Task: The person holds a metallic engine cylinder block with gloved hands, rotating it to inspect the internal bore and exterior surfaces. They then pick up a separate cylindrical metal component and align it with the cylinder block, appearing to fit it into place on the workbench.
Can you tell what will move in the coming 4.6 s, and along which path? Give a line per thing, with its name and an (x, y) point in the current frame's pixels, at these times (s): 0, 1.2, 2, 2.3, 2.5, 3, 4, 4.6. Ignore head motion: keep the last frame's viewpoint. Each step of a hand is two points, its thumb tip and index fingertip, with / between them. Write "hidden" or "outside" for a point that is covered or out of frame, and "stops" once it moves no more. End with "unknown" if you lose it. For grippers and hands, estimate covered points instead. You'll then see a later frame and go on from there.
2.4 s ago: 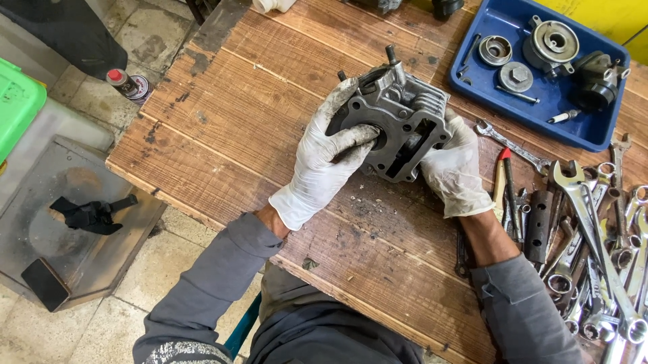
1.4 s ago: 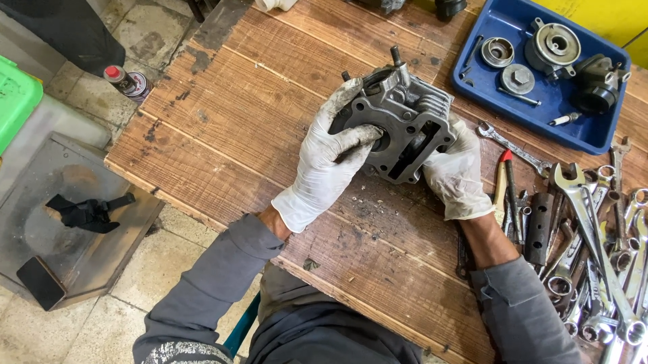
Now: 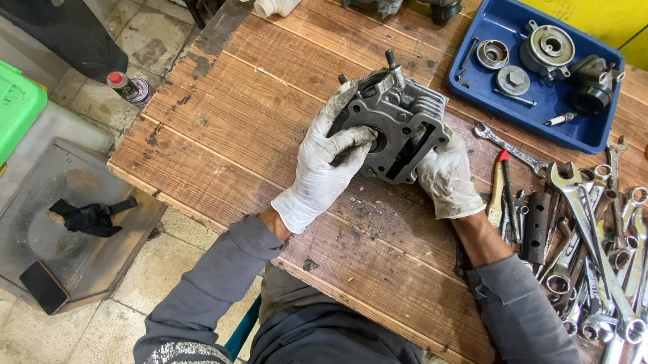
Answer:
left hand: (368, 139)/(375, 128) (366, 139)/(375, 129) (368, 139)/(376, 128) (369, 137)/(376, 128) (369, 138)/(375, 129) (368, 136)/(375, 133) (367, 144)/(349, 130) (372, 132)/(349, 96)
right hand: (414, 128)/(415, 119) (411, 137)/(416, 120) (404, 130)/(414, 119) (402, 127)/(410, 119) (405, 127)/(410, 115) (407, 125)/(408, 116) (417, 119)/(407, 124) (466, 144)/(459, 113)

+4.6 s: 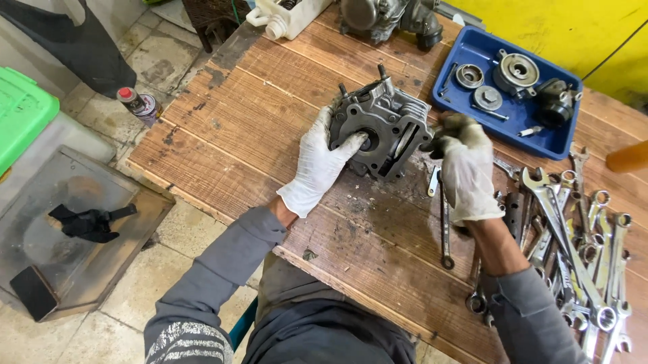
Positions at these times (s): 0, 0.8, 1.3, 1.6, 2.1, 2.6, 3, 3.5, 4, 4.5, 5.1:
metal engine cylinder head: (379, 129) (368, 120) (370, 127) (373, 124) (375, 130) (381, 132) (381, 130) (374, 136) (381, 152) (382, 148) (390, 150)
left hand: (367, 131)/(347, 101) (357, 135)/(343, 104) (340, 129)/(337, 105) (340, 126)/(337, 102) (377, 130)/(340, 57) (341, 77)/(335, 35) (364, 82)/(367, 84) (347, 99)/(359, 94) (324, 122)/(350, 110) (343, 132)/(348, 107) (363, 138)/(358, 129)
right hand: (447, 144)/(440, 118) (369, 132)/(406, 96) (374, 155)/(405, 90) (348, 175)/(347, 142) (338, 233)/(342, 221) (381, 211)/(390, 208) (392, 161)/(408, 149) (378, 176)/(395, 152) (389, 174)/(398, 163) (375, 166)/(427, 131) (421, 146)/(438, 124)

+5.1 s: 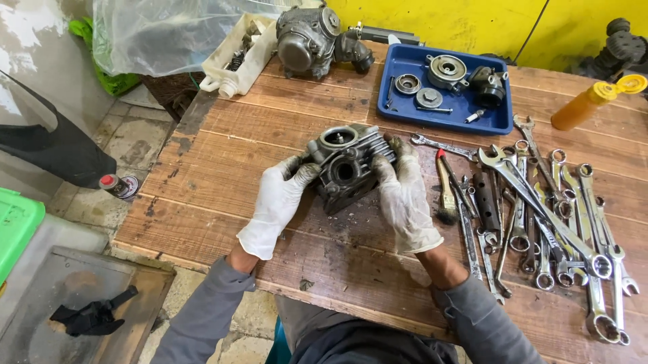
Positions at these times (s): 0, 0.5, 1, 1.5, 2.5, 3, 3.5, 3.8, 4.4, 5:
metal engine cylinder head: (349, 165) (369, 165) (368, 166) (354, 165) (329, 158) stops
round metal valve cap: (407, 84) (407, 84) (407, 84) (407, 84) (407, 84) (407, 84) (408, 68) (408, 55) (355, 166) (347, 175)
left hand: (322, 161)/(317, 155) (331, 176)/(333, 160) (326, 165)/(328, 157) (304, 155)/(310, 150) (320, 154)/(304, 124) (329, 176)/(311, 132) (312, 167)/(292, 127) (313, 170)/(296, 131) (324, 183)/(296, 143) (324, 180)/(296, 143)
right hand: (374, 154)/(384, 131) (390, 146)/(388, 127) (396, 152)/(394, 134) (380, 174)/(395, 150) (351, 185)/(362, 146) (376, 163)/(373, 136) (397, 85)/(401, 84) (396, 61)/(398, 44) (340, 180)/(367, 171) (332, 192)/(352, 148)

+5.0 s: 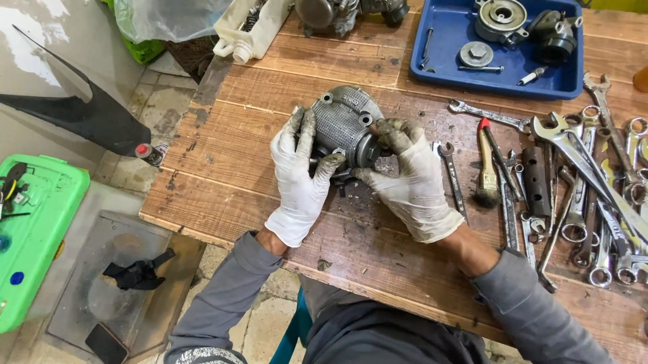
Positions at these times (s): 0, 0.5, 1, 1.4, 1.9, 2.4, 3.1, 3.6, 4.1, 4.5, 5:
left hand: (343, 157)/(312, 114) (343, 156)/(312, 116) (343, 155)/(312, 115) (343, 155)/(313, 115) (343, 156)/(312, 116) (342, 154)/(311, 114) (340, 156)/(310, 114) (340, 155)/(310, 114) (341, 155)/(310, 114) (366, 168)/(314, 109) (370, 169)/(327, 106)
right hand: (351, 170)/(375, 120) (354, 171)/(378, 122) (363, 170)/(368, 122) (368, 173)/(371, 121) (365, 171)/(379, 115) (367, 172)/(374, 118) (358, 169)/(378, 128) (364, 164)/(375, 130) (360, 170)/(369, 121) (371, 170)/(385, 118) (606, 192)/(607, 200)

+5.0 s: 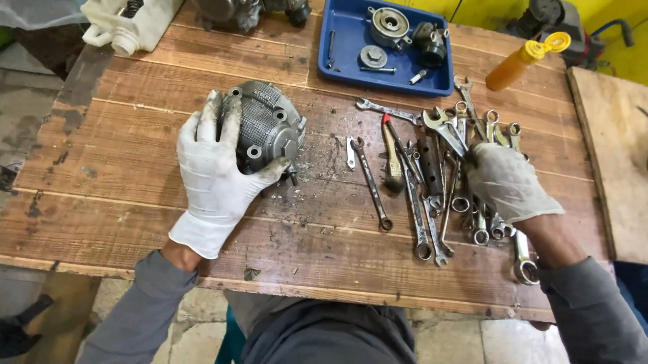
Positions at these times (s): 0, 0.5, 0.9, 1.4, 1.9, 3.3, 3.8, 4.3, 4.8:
metal engine cylinder head: (259, 126) (261, 126) (255, 128) (255, 124) (249, 118) (247, 122) (254, 126) (255, 127) (235, 121)
large silver combination wrench: (481, 170) (491, 171) (482, 128) (381, 56) hidden (380, 63) (400, 140) stops
left hand: (289, 163)/(236, 99) (286, 162)/(236, 96) (286, 172)/(231, 97) (294, 174)/(240, 101) (293, 172)/(232, 91) (290, 171)/(234, 101) (272, 155)/(281, 72) (267, 168)/(279, 84) (248, 108)/(206, 50)
right hand: (477, 167)/(478, 174) (468, 156)/(480, 163) (471, 126)/(482, 129) (386, 61)/(411, 61) unknown

